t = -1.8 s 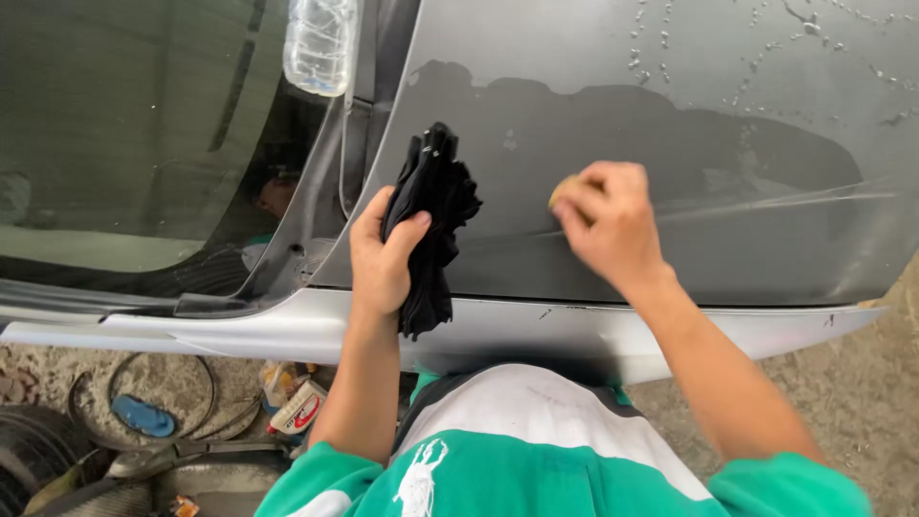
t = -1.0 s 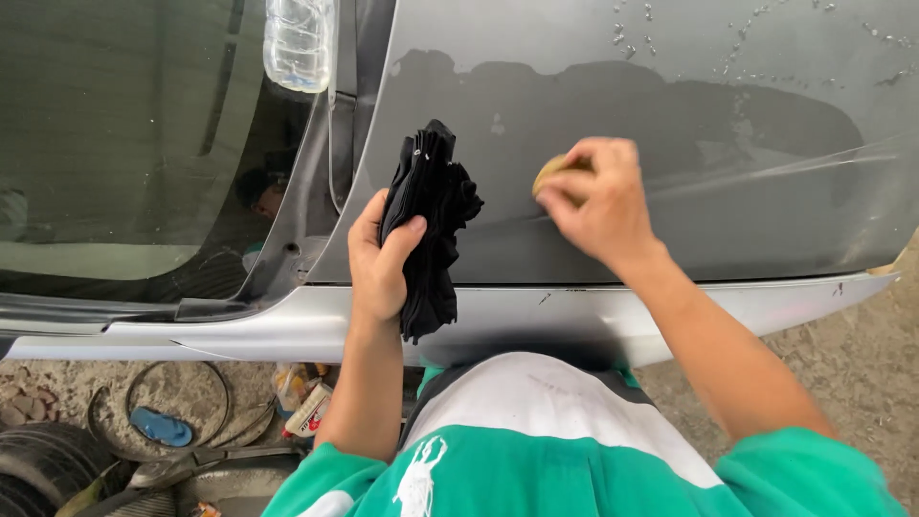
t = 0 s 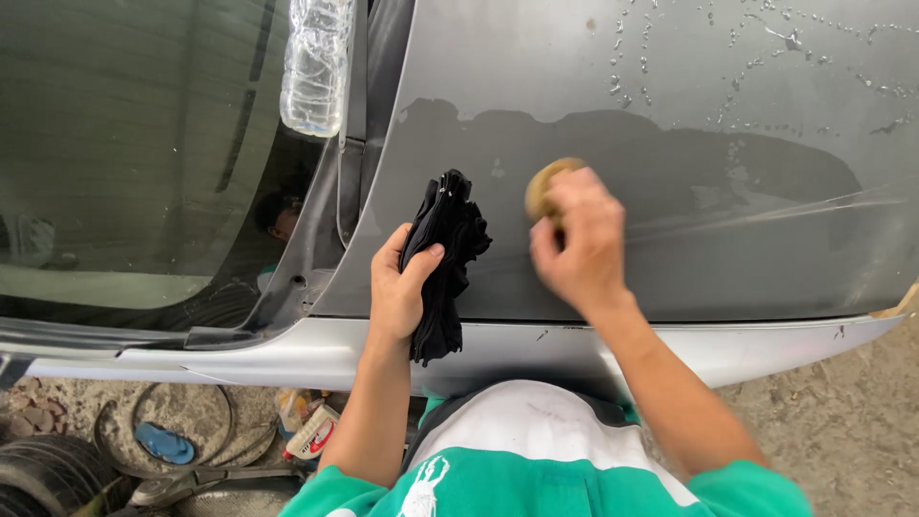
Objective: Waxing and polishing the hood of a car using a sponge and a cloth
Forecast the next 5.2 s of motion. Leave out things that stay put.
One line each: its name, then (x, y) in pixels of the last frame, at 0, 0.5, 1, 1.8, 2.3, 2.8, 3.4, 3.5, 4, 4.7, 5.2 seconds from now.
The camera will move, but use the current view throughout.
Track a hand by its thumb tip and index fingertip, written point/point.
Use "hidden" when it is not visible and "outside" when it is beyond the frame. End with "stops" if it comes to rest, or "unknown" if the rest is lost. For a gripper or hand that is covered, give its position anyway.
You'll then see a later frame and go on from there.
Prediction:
round yellow sponge: (554, 191) (538, 172) (527, 218) (588, 192) (562, 203) (566, 205) (547, 130) (493, 195) (542, 149) (412, 143) (420, 196)
black cloth: (444, 264) (447, 243) (446, 286) (426, 267) (428, 251) (427, 253) (406, 257) (403, 255) (396, 244) (315, 242) (351, 212)
left hand: (444, 249)/(438, 258) (451, 227)/(446, 230) (429, 282)/(454, 244) (400, 263)/(415, 226) (402, 245)/(426, 202) (401, 248)/(422, 208) (381, 259)/(404, 216) (368, 254)/(394, 212) (358, 254)/(378, 212) (288, 246)/(300, 200) (302, 206)/(327, 168)
right hand: (542, 215)/(546, 198) (525, 193)/(532, 197) (511, 250)/(519, 255) (572, 203)/(567, 199) (550, 224)/(549, 219) (563, 221)/(550, 214) (540, 159)/(530, 142) (481, 238)/(482, 218) (542, 174)/(549, 178) (412, 177)/(411, 179) (444, 237)/(422, 233)

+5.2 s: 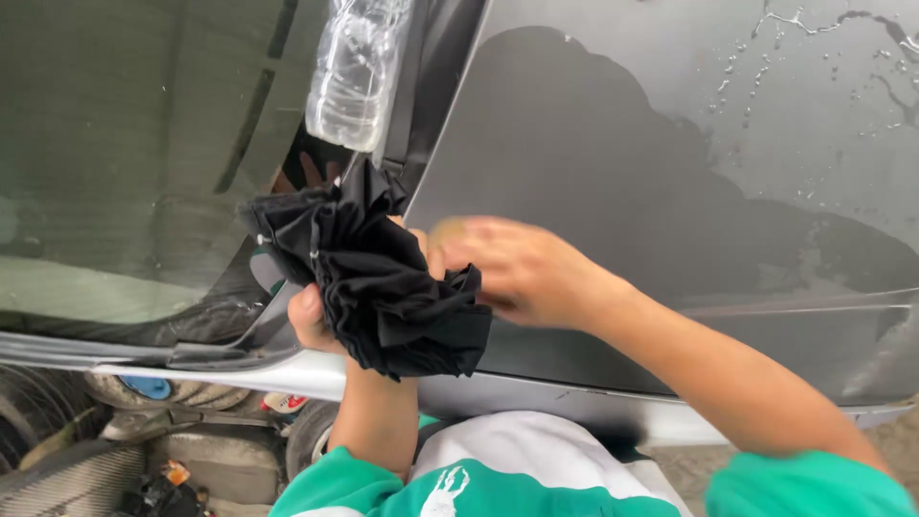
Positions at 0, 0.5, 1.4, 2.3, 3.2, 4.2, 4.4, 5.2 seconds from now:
round yellow sponge: (451, 237) (543, 126) (710, 102) hidden (600, 289) (873, 201) (790, 269) (767, 246)
black cloth: (373, 273) (436, 233) (484, 301) (516, 339) (547, 390) (749, 359) (795, 359) (771, 339)
left hand: (314, 258)/(349, 216) (376, 246)/(433, 226) (440, 301)/(424, 336) (465, 340)/(479, 337) (507, 387)/(521, 394) (743, 334)/(762, 347) (812, 312)/(832, 328) (765, 309)/(778, 309)
right hand: (471, 289)/(447, 281) (567, 147)/(554, 165) (732, 125)/(710, 133) unknown

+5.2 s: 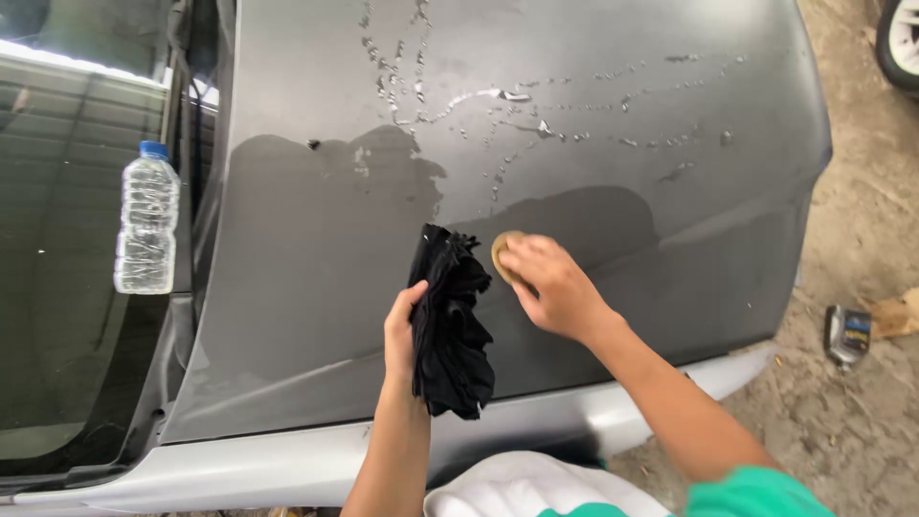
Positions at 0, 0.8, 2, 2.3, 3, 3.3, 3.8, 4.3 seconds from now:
round yellow sponge: (511, 256) (451, 210) (433, 193) (432, 182) (425, 210) (433, 212) (431, 192) (405, 195)
black cloth: (451, 320) (413, 293) (351, 310) (354, 315) (362, 319) (354, 320) (353, 323) (340, 322)
left hand: (428, 300)/(444, 296) (393, 281)/(411, 279) (321, 305)/(344, 287) (327, 309)/(350, 290) (334, 310)/(356, 293) (327, 309)/(350, 292) (319, 310)/(342, 294) (315, 311)/(340, 299)
right hand: (521, 272)/(513, 259) (459, 234)/(454, 216) (439, 207)/(423, 201) (438, 198)/(428, 200) (434, 208)/(424, 209) (447, 203)/(438, 204) (438, 217)/(428, 217) (414, 213)/(406, 212)

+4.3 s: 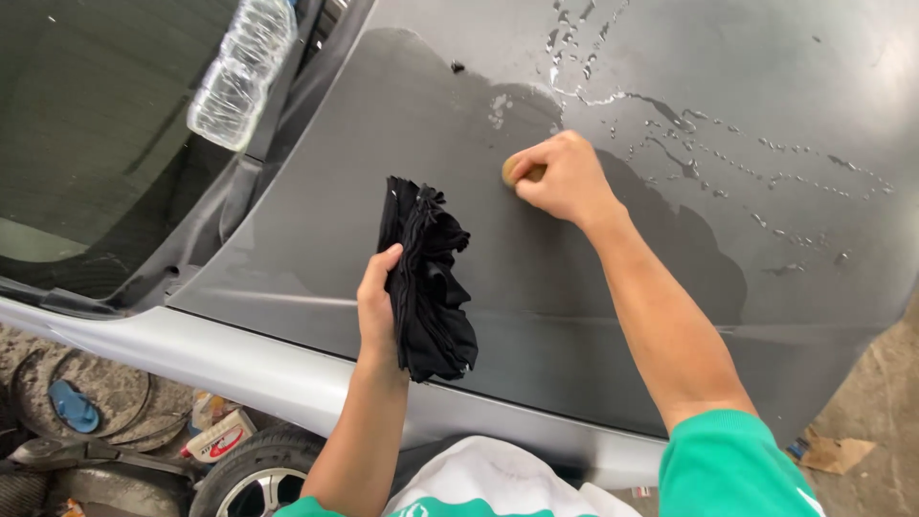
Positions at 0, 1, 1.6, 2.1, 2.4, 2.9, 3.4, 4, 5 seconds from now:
round yellow sponge: (520, 171) (500, 119) (516, 126) (578, 179) (519, 197) (606, 130) (555, 243) (712, 236) (658, 247)
black cloth: (427, 279) (420, 276) (434, 280) (428, 299) (436, 268) (415, 237) (470, 243) (474, 276) (507, 320)
left hand: (407, 256)/(436, 255) (394, 254)/(423, 260) (412, 263)/(439, 257) (407, 267)/(434, 263) (415, 240)/(441, 241) (391, 218)/(407, 205) (457, 219)/(477, 211) (469, 254)/(492, 250) (506, 288)/(498, 276)
right hand: (520, 192)/(512, 187) (503, 142)/(485, 146) (500, 163)/(483, 169) (559, 192)/(553, 184) (522, 202)/(507, 196) (599, 156)/(583, 143) (570, 250)/(554, 248) (680, 242)/(686, 237) (639, 266)/(644, 257)

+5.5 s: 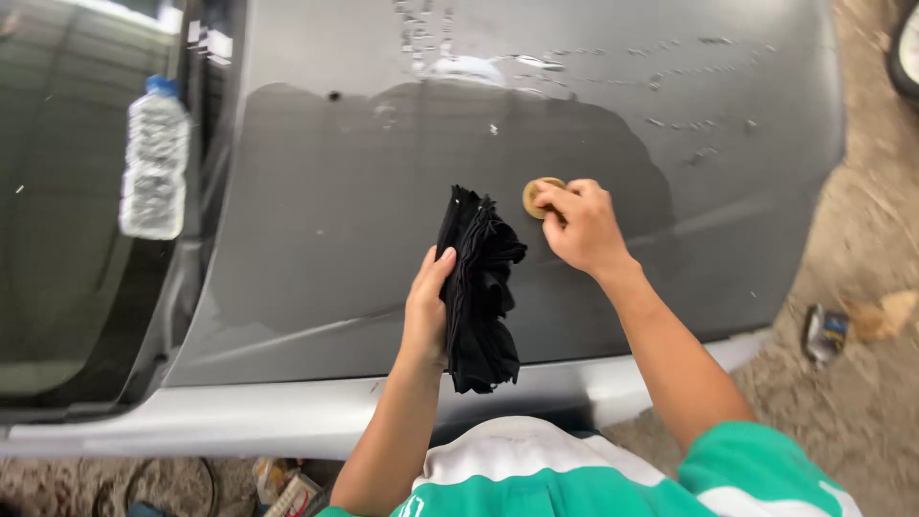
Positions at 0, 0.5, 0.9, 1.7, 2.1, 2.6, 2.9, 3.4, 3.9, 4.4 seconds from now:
black cloth: (478, 289) (412, 264) (363, 237) (381, 219) (342, 209) (274, 264) (158, 329) (217, 327) (257, 296) (310, 133)
left hand: (453, 261)/(464, 254) (373, 253)/(394, 232) (329, 241)/(317, 200) (300, 209)/(295, 220) (272, 207)/(306, 161) (150, 262)/(203, 236) (142, 337)/(120, 337) (225, 346)/(209, 357) (221, 311)/(193, 291) (276, 130)/(265, 106)
right hand: (558, 214)/(548, 204) (416, 274)/(419, 252) (323, 200)/(325, 170) (377, 131)/(396, 107) (322, 195)/(325, 174) (307, 240)/(263, 259) (199, 329)/(182, 338) (225, 326)/(209, 297) (238, 345)/(202, 321) (289, 172)/(260, 130)

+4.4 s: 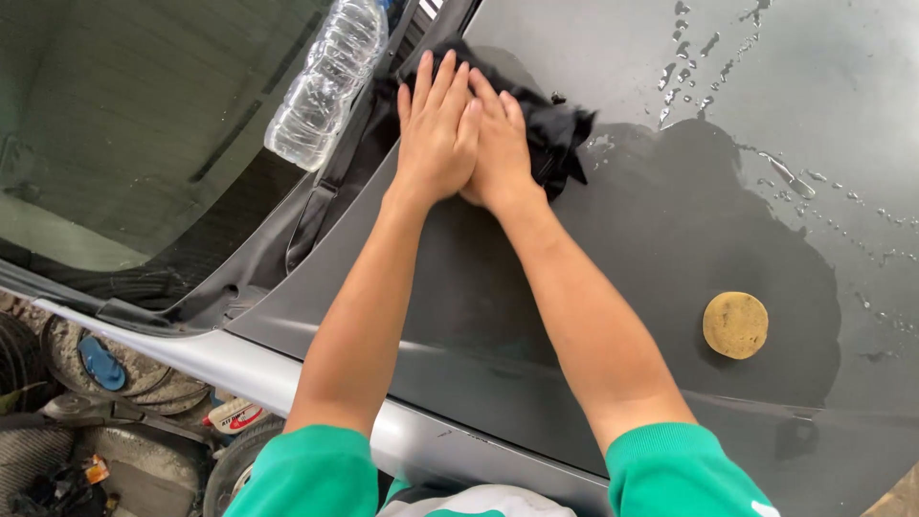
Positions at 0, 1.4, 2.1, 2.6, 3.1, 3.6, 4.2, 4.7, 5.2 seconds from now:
round yellow sponge: (735, 325) (735, 325) (735, 325) (735, 325) (735, 325) (735, 325) (650, 333) (498, 348) (380, 489)
black cloth: (495, 122) (421, 328) (514, 207) (779, 170) (599, 233) (457, 295) (515, 263) (836, 275) (745, 277)
left hand: (470, 107)/(465, 69) (283, 331)/(297, 294) (523, 196)/(518, 162) (477, 226)/(476, 188) (317, 341)/(333, 310) (472, 319)/(446, 270) (720, 344)/(750, 318) (520, 331)/(514, 299) (347, 465)/(367, 429)
right hand: (445, 148)/(439, 88) (365, 346)/(350, 316) (485, 192)/(461, 150) (814, 129)/(818, 117) (618, 207)/(632, 178) (416, 308)/(407, 268) (480, 271)/(483, 237) (831, 255)/(848, 234) (844, 284)/(817, 241)

